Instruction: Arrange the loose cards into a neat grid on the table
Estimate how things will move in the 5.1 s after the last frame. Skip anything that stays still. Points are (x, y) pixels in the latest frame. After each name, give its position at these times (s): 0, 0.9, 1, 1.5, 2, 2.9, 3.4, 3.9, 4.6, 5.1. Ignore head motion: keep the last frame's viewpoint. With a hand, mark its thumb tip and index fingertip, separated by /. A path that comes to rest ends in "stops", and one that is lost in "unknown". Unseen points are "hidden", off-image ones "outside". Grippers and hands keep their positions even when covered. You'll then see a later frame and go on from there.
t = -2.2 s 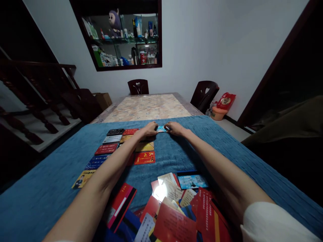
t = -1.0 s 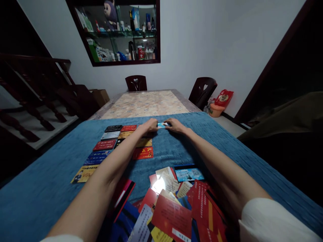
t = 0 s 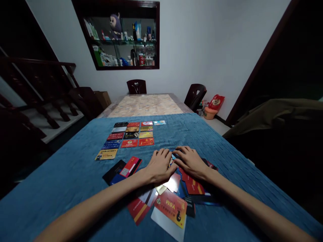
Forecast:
dark blue picture card: (174, 157) (174, 157) (174, 157) (181, 173) (186, 174) (178, 162) (176, 158) (178, 150) (181, 148) (177, 150)
left hand: (177, 164)/(175, 155) (181, 190)/(182, 175) (182, 191)/(182, 176) (170, 190)/(171, 185) (182, 184)/(183, 172) (169, 160)/(171, 164) (166, 158)/(167, 164) (169, 158)/(171, 159) (178, 171)/(182, 163) (176, 166)/(176, 161)
right hand: (174, 158)/(171, 152) (180, 182)/(178, 172) (180, 182)/(179, 173) (175, 179)/(172, 172) (193, 184)/(184, 170) (190, 173)/(188, 170) (192, 176)/(187, 169) (186, 171)/(182, 165) (185, 155)/(185, 157) (187, 153)/(183, 152)

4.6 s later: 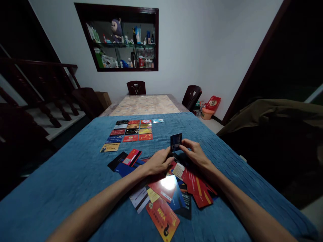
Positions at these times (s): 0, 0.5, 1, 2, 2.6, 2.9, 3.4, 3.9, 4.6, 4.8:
dark blue picture card: (176, 142) (173, 143) (172, 148) (170, 143) (163, 138) (160, 132) (158, 124) stops
left hand: (173, 159)/(176, 153) (171, 154)/(171, 151) (166, 148)/(168, 147) (162, 149)/(166, 137) (158, 144)/(161, 135) (156, 138)/(158, 131) (155, 129)/(155, 126) stops
right hand: (178, 146)/(179, 148) (180, 144)/(177, 144) (180, 146)/(174, 145) (176, 148)/(174, 136) (169, 142)/(165, 133) (167, 137)/(163, 129) (164, 128)/(161, 124) stops

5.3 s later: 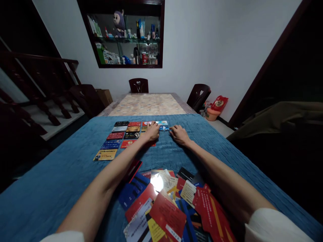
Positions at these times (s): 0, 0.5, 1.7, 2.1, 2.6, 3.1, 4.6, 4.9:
red card with yellow stripe: (210, 216) (210, 216) (210, 207) (194, 190) (176, 167) (176, 162) (174, 156) (174, 156)
left hand: (158, 132)/(160, 131) (163, 142)/(166, 139) outside/(208, 201) (200, 225)/(196, 194) (176, 191)/(179, 171) (176, 184)/(179, 173) (165, 159)/(169, 158) (164, 159)/(169, 157)
right hand: (170, 132)/(169, 129) (173, 141)/(172, 135) (186, 155)/(183, 151) (186, 159)/(182, 156) (188, 168)/(176, 163) (185, 166)/(181, 167) (182, 168)/(179, 156) (183, 166)/(179, 155)

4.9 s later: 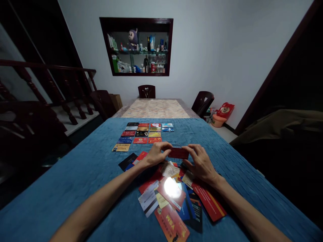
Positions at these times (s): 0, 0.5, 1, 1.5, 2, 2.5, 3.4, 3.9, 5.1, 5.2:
red card with yellow stripe: (178, 153) (178, 152) (178, 153) (167, 151) (150, 130) (144, 122) (144, 125) (144, 125) (142, 126) (142, 126)
left hand: (169, 151)/(173, 149) (169, 151)/(174, 146) (171, 155)/(176, 146) (162, 155)/(167, 147) (144, 135)/(149, 128) (140, 125)/(143, 121) (139, 126)/(143, 126) (139, 127)/(143, 127) (139, 143)/(144, 140) (139, 147)/(144, 143)
right hand: (185, 157)/(182, 148) (185, 156)/(182, 146) (184, 158)/(182, 147) (175, 157)/(171, 146) (157, 134)/(152, 128) (149, 124)/(147, 122) (149, 126)/(147, 125) (149, 127)/(147, 126) (146, 143)/(142, 142) (146, 148)/(142, 147)

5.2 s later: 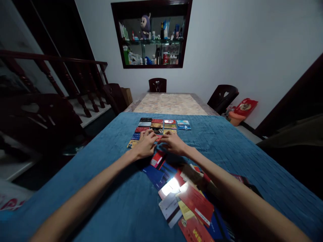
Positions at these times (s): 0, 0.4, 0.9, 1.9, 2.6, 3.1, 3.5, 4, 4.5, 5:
red card with black stripe: (158, 159) (160, 158) (160, 159) (159, 159) (159, 155) (160, 153) (160, 150) (162, 143) (170, 135) (171, 135)
left hand: (155, 145)/(161, 141) (165, 163)/(160, 157) (162, 167)/(158, 159) (155, 154)/(156, 160) (151, 154)/(159, 151) (150, 153)/(158, 148) (149, 149)/(156, 145) (154, 143)/(159, 135) (164, 139)/(168, 128) (165, 140)/(168, 132)
right hand: (163, 146)/(157, 144) (167, 158)/(160, 156) (167, 160)/(162, 157) (169, 155)/(163, 155) (171, 155)/(164, 152) (168, 156)/(162, 144) (166, 153)/(162, 143) (171, 145)/(166, 136) (177, 140)/(174, 129) (176, 140)/(174, 131)

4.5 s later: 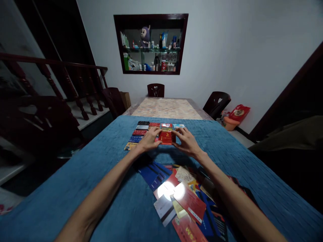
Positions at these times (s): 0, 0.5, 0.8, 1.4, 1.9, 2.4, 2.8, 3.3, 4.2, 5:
left hand: (160, 141)/(165, 131) (162, 143)/(164, 135) (163, 143)/(164, 138) (163, 144)/(163, 142) (163, 144)/(164, 143) (163, 144)/(164, 142) (163, 144)/(164, 143) (163, 143)/(165, 141) (144, 167)/(149, 160) (144, 176)/(150, 166)
right hand: (173, 142)/(170, 132) (172, 143)/(171, 134) (172, 143)/(171, 137) (172, 145)/(171, 142) (172, 145)/(171, 143) (171, 144)/(171, 142) (172, 144)/(171, 142) (172, 143)/(171, 140) (157, 155)/(155, 152) (151, 187)/(155, 172)

